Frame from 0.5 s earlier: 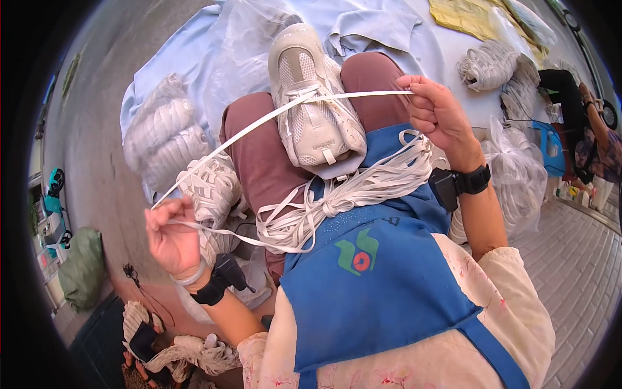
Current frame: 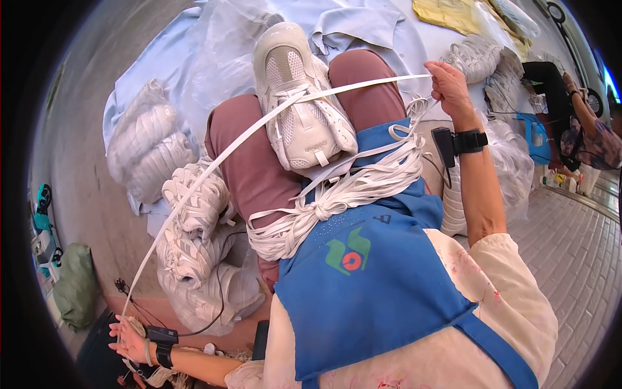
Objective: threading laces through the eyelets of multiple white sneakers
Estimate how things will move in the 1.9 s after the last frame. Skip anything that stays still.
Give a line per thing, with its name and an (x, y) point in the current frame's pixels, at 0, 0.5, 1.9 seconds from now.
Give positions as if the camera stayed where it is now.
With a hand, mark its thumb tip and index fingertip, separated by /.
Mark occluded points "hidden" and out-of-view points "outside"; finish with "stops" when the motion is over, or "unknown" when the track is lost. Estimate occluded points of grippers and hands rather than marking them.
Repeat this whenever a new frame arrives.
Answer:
left hand: (115, 352)/(107, 337) (248, 120)/(245, 113) (264, 123)/(297, 95)
right hand: (427, 65)/(422, 66) (320, 96)/(318, 87) (321, 106)/(317, 92)

